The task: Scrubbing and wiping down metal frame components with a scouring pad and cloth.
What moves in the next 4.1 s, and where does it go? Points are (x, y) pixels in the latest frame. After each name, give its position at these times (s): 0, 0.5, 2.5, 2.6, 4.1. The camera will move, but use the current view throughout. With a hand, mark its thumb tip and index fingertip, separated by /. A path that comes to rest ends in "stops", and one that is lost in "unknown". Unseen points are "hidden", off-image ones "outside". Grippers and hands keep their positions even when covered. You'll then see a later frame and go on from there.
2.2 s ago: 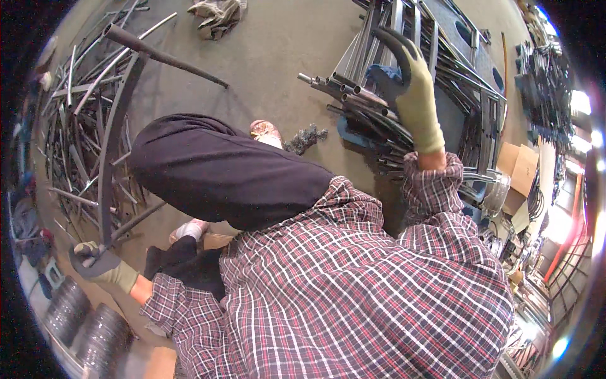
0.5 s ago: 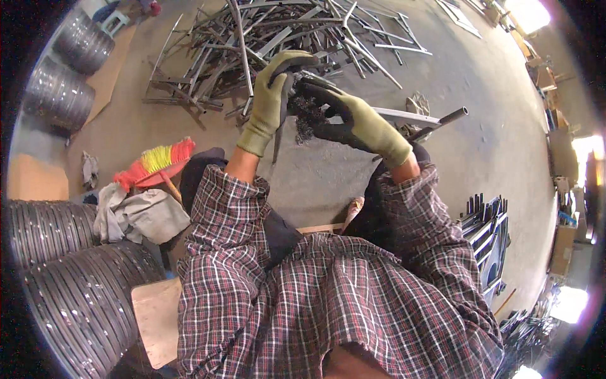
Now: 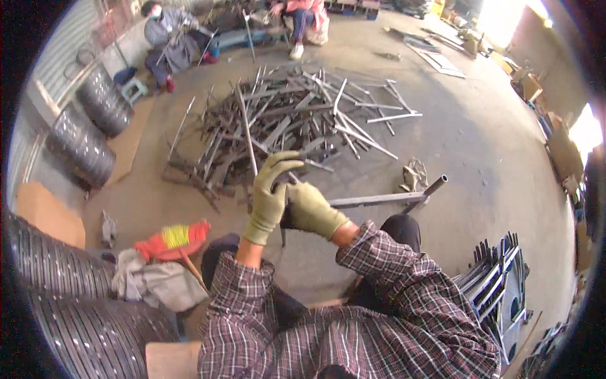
H-shaped metal tube frame: (355, 201) (336, 195) (369, 203) stops
steel wool scouring pad: (289, 204) (380, 197) (425, 200) (423, 200) (397, 193)
left hand: (284, 179)/(300, 167) (290, 163)/(299, 164) (295, 166)/(304, 166) (297, 163)/(307, 163) (304, 165)/(314, 164)
right hand: (284, 211)/(286, 205) (373, 194)/(380, 186) (423, 198)/(424, 194) (424, 200)/(427, 195) (404, 200)/(398, 191)

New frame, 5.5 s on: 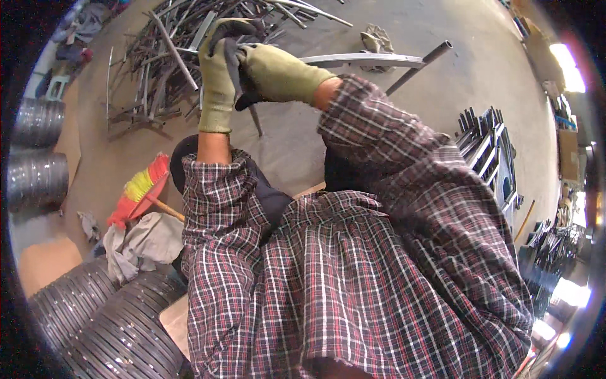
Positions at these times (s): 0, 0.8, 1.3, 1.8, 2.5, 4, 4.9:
H-shaped metal tube frame: (327, 61) (335, 60) (354, 60) (354, 66) (340, 65) (347, 52) (338, 74)
steel wool scouring pad: (246, 81) (260, 80) (281, 72) (272, 76) (345, 79) (379, 54) (393, 105)
left hand: (228, 38)/(243, 28) (228, 38)/(238, 26) (248, 31)/(252, 23) (245, 41)/(250, 29) (258, 35)/(268, 31) (241, 25)/(254, 25) (216, 47)/(223, 43)
right hand: (244, 88)/(239, 66) (272, 77)/(268, 67) (275, 75)/(268, 66) (278, 78)/(273, 69) (347, 71)/(344, 59) (382, 56)/(372, 37) (417, 107)/(409, 96)

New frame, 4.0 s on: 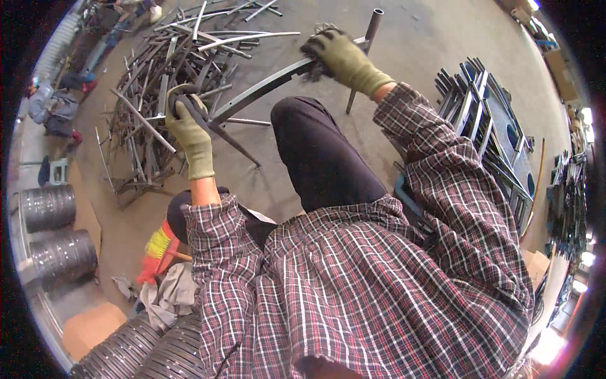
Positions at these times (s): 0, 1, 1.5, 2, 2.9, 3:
H-shaped metal tube frame: (279, 78) (288, 96) (273, 92) (270, 95) (259, 92) (259, 93)
steel wool scouring pad: (317, 63) (350, 105) (339, 43) (328, 52) (262, 81) (272, 75)
left hand: (179, 97)/(191, 90) (173, 117)/(177, 110) (164, 143)/(172, 137) (171, 141)/(181, 139) (179, 134)/(183, 128) (180, 134)/(184, 128)
right hand: (320, 62)/(303, 49) (376, 98)/(362, 90) (387, 45)/(351, 31) (349, 51)/(334, 41) (288, 62)/(274, 67) (293, 58)/(280, 64)

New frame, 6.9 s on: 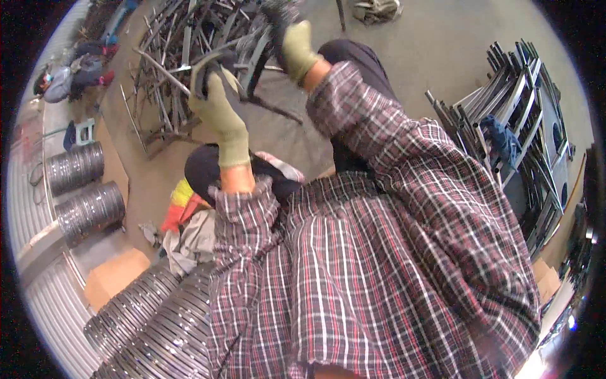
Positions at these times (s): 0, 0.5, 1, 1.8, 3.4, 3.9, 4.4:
H-shaped metal tube frame: (268, 40) (251, 49) (250, 38) (259, 35) (340, 84) (354, 76) (367, 87)
steel wool scouring pad: (265, 24) (252, 28) (233, 75) (288, 10) (281, 66) (335, 98) (382, 56)
left hand: (212, 75)/(215, 63) (214, 78)/(217, 66) (172, 77)/(199, 88) (199, 61)/(217, 84) (374, 169)/(361, 158) (397, 168)/(381, 161) (391, 176)/(384, 170)
right hand: (261, 32)/(253, 34) (264, 17)/(258, 17) (238, 68)/(244, 53) (260, 27)/(264, 12) (277, 65)/(271, 61) (346, 91)/(320, 81) (379, 49)/(368, 49)

